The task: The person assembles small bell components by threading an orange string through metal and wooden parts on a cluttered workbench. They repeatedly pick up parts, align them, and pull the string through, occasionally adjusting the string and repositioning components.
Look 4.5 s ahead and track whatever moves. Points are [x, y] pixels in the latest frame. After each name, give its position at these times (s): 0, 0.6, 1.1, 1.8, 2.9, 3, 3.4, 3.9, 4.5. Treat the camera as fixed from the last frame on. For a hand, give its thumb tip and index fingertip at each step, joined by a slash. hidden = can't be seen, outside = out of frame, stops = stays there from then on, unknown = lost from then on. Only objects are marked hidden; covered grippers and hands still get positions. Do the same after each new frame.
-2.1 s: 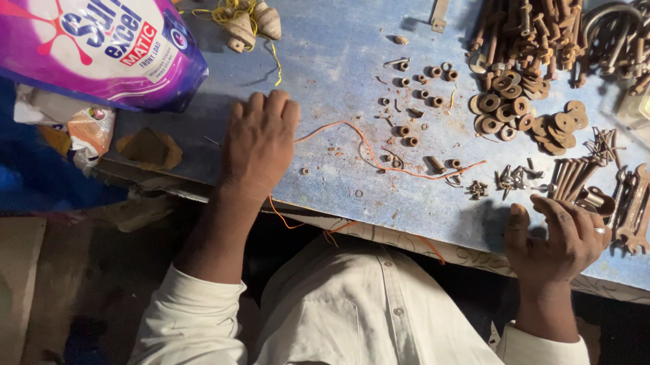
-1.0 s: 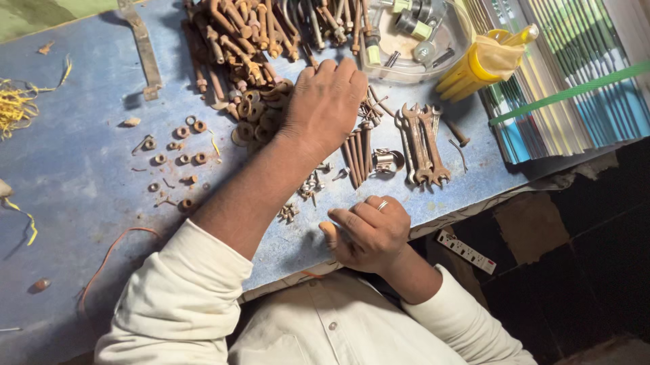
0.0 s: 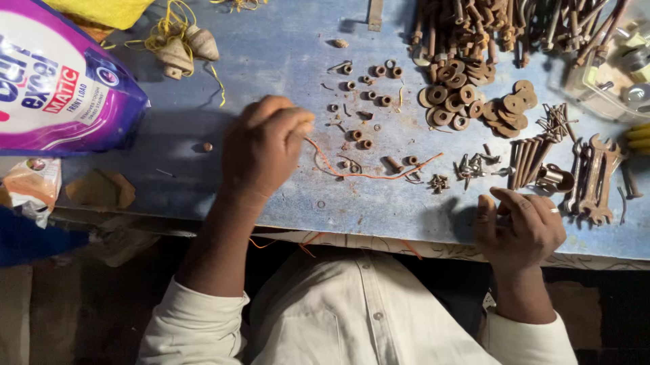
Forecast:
left hand: [310, 123]/[307, 118] [330, 125]/[327, 124] [534, 112]/[524, 116] [483, 99]/[483, 100] [374, 98]/[371, 97] [429, 96]/[425, 100] [565, 112]/[553, 117] [533, 106]/[534, 112] [330, 112]/[335, 112]
right hand: [485, 193]/[494, 192] [479, 194]/[489, 191] [488, 205]/[500, 197] [484, 209]/[496, 201] [476, 202]/[491, 194] [478, 204]/[493, 196] [477, 211]/[496, 197] [478, 212]/[496, 198] [476, 202]/[489, 195]

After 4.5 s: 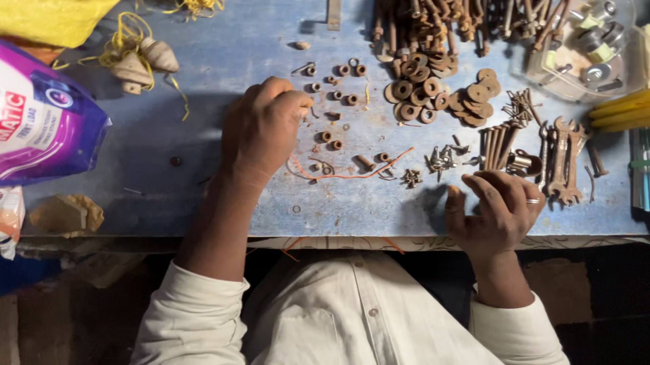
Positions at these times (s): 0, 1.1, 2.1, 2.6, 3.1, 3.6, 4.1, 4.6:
thin metal nail: [302, 68] [302, 68] [302, 68] [336, 72] [378, 77] [502, 108] hidden hidden
small bent rusty nail: [313, 111] [508, 118] hidden hidden hidden hidden hidden hidden
left hand: [302, 103]/[307, 103] [510, 113]/[517, 110] [280, 54]/[278, 43] [292, 68]/[283, 74] [361, 71]/[361, 73] [502, 82]/[508, 88] [536, 71]/[541, 77] [346, 62]/[359, 53]
right hand: [456, 184]/[468, 175] [457, 191]/[472, 180] [456, 191]/[464, 182] [453, 189]/[464, 182] [444, 201]/[455, 197] [450, 203]/[459, 201] [448, 206]/[460, 203] [449, 194]/[457, 195]

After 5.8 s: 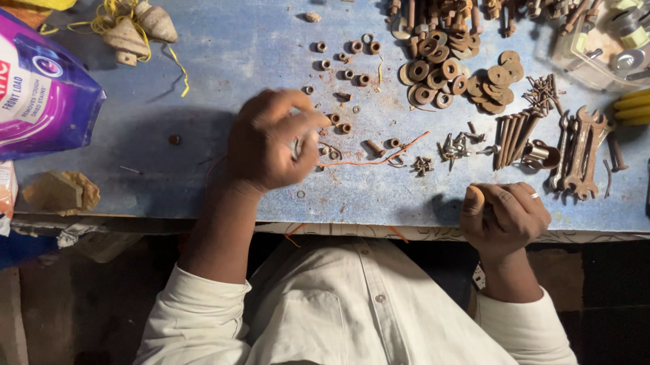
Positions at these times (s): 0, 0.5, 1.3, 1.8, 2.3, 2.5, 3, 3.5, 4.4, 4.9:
left hand: [311, 133]/[320, 123] [335, 152]/[328, 155] [312, 138]/[306, 146] [300, 123]/[300, 109] [305, 120]/[316, 120] [326, 121]/[329, 117] [537, 90]/[537, 87] [531, 65]/[542, 50] [313, 141]/[309, 147] [432, 106]/[426, 104]

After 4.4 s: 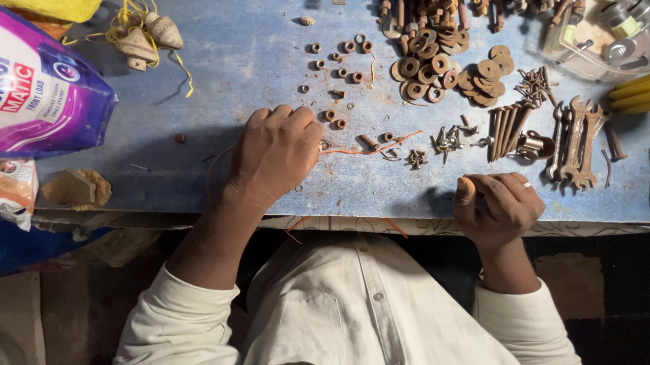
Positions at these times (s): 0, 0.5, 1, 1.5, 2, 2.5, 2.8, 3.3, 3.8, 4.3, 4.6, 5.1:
rusty hex nut: [387, 137] [387, 137] [387, 137] [387, 137] [387, 137] [387, 137] [387, 137] [375, 148] hidden hidden hidden [341, 138]
left hand: [310, 137]/[305, 143] [421, 97]/[414, 95] [550, 66]/[552, 65] [397, 61]/[397, 46] [375, 145]/[385, 139] [415, 137]/[398, 137] [391, 124]/[396, 125] [377, 146]/[379, 140] [299, 109]/[297, 93] [344, 145]/[355, 132] [383, 146]/[383, 137] outside
right hand: [458, 173]/[467, 175] [467, 184]/[475, 182] [467, 190]/[478, 186] [467, 184]/[477, 184] [465, 181]/[473, 182] [465, 182]/[472, 184] [466, 180]/[473, 184] [466, 180]/[473, 183] [463, 181]/[471, 182] [464, 181]/[471, 182] [466, 181]/[473, 182] [472, 183]/[479, 186]

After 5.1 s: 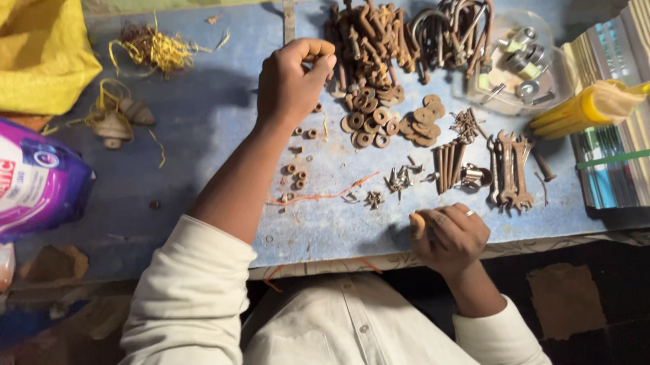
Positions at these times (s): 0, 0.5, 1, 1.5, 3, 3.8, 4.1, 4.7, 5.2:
left hand: [333, 56]/[329, 49] [332, 33]/[331, 24] [260, 85]/[250, 57] [163, 228]/[154, 217] [241, 247]/[239, 243] [234, 255]/[233, 259] [245, 251]/[243, 255] [255, 244]/[252, 246] [252, 166]/[252, 177]
right hand: [412, 211]/[419, 212] [414, 211]/[420, 213] [409, 208]/[415, 208] [410, 210]/[421, 210] [400, 217]/[411, 215] [398, 218]/[408, 212] [397, 215]/[406, 213] stops

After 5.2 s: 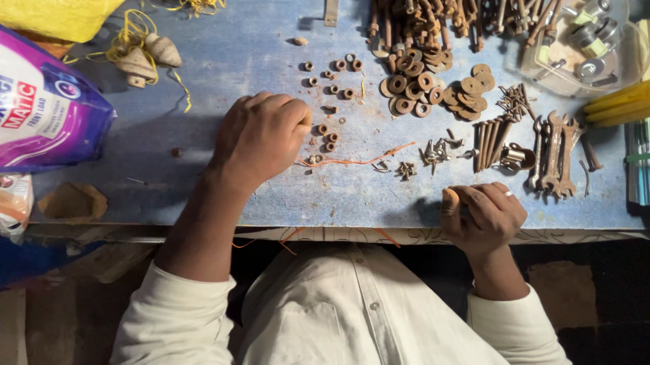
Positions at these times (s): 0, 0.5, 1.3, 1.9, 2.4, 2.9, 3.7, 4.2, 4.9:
rusty hex nut: [356, 65] [356, 65] [357, 70] hidden hidden hidden [463, 193] stops
rusty hex nut: [347, 94] [347, 94] [347, 94] [347, 94] [347, 94] [352, 99] [477, 200] [466, 202] [466, 202]
left hand: [299, 118]/[297, 129] [271, 163]/[258, 146] [272, 188]/[239, 158] [275, 182]/[241, 155] [274, 182]/[240, 156] [270, 183]/[238, 160] [272, 191]/[244, 170] [274, 182]/[261, 166] [337, 149]/[338, 133]
right hand: [445, 184]/[452, 186] [446, 184]/[452, 183] [376, 78]/[367, 72] [469, 139]/[466, 132] [449, 173]/[446, 161] [355, 96]/[351, 82] [481, 201]/[492, 184] [363, 191]/[363, 176] [526, 202]/[537, 196]

